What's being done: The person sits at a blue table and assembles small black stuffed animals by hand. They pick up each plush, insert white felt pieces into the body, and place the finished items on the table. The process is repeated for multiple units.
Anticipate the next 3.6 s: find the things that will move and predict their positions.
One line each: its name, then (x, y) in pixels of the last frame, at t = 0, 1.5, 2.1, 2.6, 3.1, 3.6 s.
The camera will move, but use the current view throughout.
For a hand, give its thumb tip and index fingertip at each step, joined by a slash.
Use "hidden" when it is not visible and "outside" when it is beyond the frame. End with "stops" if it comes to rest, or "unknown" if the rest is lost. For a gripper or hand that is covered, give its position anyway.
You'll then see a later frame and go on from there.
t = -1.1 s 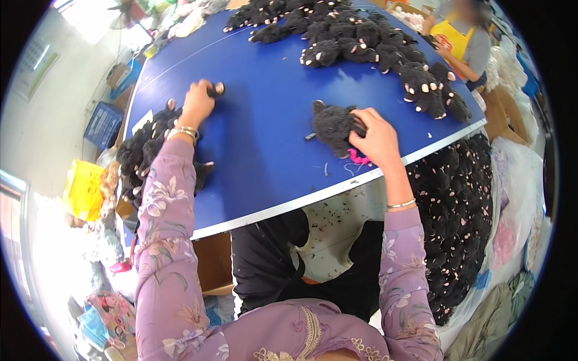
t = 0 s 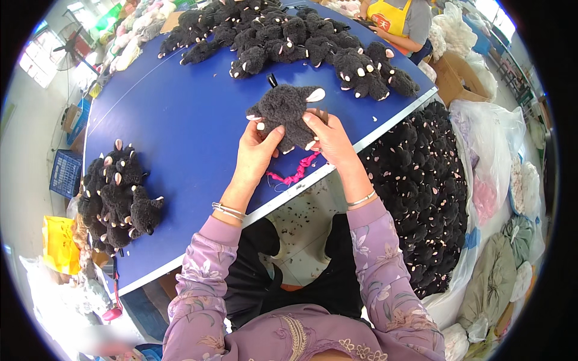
black plush animal: (286, 114) (301, 129) (308, 122) (308, 128) (296, 148) (253, 121)
small thread snips: (322, 117) (338, 112) (345, 111) (344, 107) (320, 117) (312, 139)
left hand: (281, 128)/(276, 120) (284, 140)/(286, 130) (293, 137)/(297, 156) (293, 162)/(280, 164) (289, 141)/(291, 142) (245, 118)/(258, 114)
right hand: (307, 114)/(300, 118) (317, 117)/(313, 117) (326, 109)/(317, 106) (324, 106)/(322, 114) (303, 119)/(300, 125) (292, 141)/(296, 119)

